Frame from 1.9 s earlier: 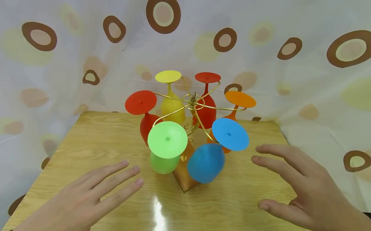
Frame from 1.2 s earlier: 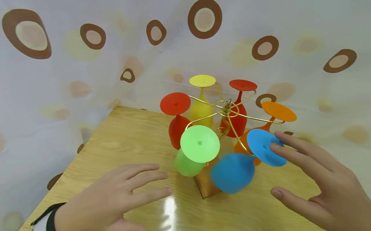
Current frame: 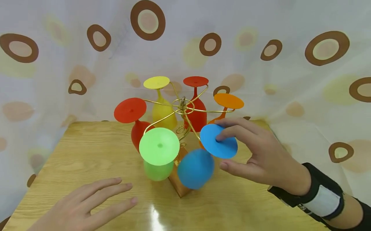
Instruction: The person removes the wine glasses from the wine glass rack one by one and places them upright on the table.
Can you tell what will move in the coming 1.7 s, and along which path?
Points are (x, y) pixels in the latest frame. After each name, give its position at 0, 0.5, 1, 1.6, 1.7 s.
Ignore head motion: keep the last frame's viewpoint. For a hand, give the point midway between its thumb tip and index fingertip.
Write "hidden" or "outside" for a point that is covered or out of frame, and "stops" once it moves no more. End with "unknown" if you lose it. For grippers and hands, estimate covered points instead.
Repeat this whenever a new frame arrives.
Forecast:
blue plastic wine glass: (203, 160) (200, 160) (195, 153) (199, 148) hidden
right hand: (220, 151) (212, 149) (206, 140) (213, 132) unknown

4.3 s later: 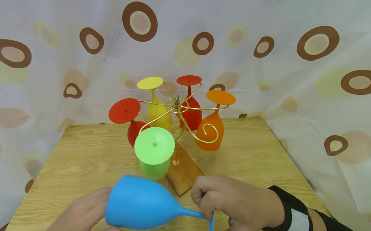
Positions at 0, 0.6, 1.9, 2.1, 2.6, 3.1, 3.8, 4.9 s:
blue plastic wine glass: (152, 205) (136, 201) (99, 172) (98, 172) (96, 173) (96, 175) (88, 175) (88, 175)
left hand: (135, 210) (119, 214) (106, 173) (107, 174) (107, 175) (106, 176) (111, 201) (115, 203)
right hand: (213, 227) (197, 213) (208, 190) (207, 189) (202, 189) (167, 164) (151, 158) (143, 157)

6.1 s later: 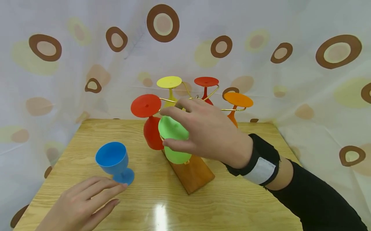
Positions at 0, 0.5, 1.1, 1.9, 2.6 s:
green plastic wine glass: (176, 142) (185, 151) (183, 158) (154, 172) hidden
left hand: (131, 192) (134, 192) (140, 189) (128, 179) unknown
right hand: (169, 128) (180, 134) (183, 149) (187, 166) unknown

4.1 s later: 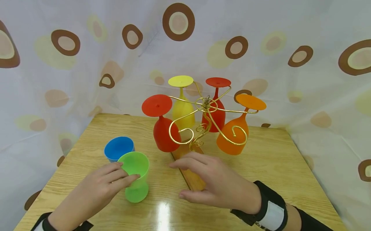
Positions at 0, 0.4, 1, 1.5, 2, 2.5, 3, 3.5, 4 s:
left hand: (139, 178) (137, 176) (139, 185) (141, 186) (145, 213) (139, 215) (137, 213) (135, 213) unknown
right hand: (179, 178) (182, 178) (182, 180) (190, 173) (176, 113) (159, 109) (151, 116) (152, 112) unknown

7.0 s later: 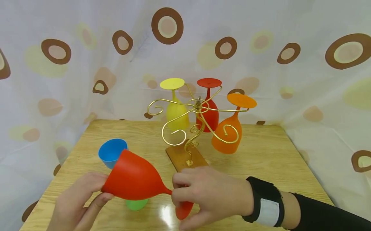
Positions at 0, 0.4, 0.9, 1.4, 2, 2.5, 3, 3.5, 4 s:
red plastic wine glass: (143, 182) (157, 199) (164, 202) (163, 196) stops
left hand: (123, 189) (151, 207) (160, 214) (143, 211) stops
right hand: (184, 212) (163, 191) (161, 198) (160, 192) (160, 191) (162, 192) (214, 173) (239, 103) unknown

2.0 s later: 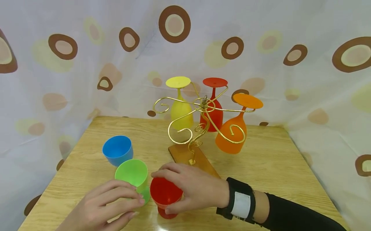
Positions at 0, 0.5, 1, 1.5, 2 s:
right hand: (164, 189) (167, 190) (222, 172) (245, 104) unknown

